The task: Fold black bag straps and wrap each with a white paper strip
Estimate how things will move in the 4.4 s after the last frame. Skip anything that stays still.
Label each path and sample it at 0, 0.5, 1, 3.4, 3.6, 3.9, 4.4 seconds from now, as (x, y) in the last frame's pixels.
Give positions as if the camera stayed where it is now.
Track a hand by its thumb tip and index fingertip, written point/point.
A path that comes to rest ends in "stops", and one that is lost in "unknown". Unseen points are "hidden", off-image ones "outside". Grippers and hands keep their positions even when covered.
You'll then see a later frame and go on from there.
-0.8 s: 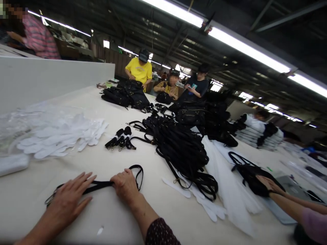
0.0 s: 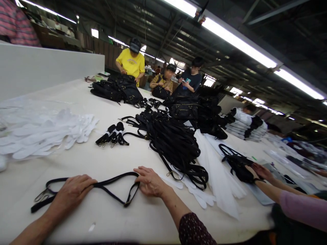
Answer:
black bag strap: (98, 184) (101, 188) (100, 189) hidden (100, 194) (87, 194) (92, 192)
left hand: (93, 186)/(97, 182) (94, 191)/(98, 187) (94, 192)/(100, 190) unknown
right hand: (141, 187)/(136, 183) (146, 172)/(143, 169) (131, 183)/(132, 188) unknown

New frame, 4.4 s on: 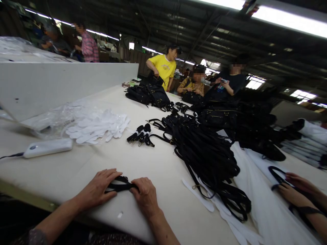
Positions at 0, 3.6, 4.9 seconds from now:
white paper strip: (198, 195) hidden (182, 191)

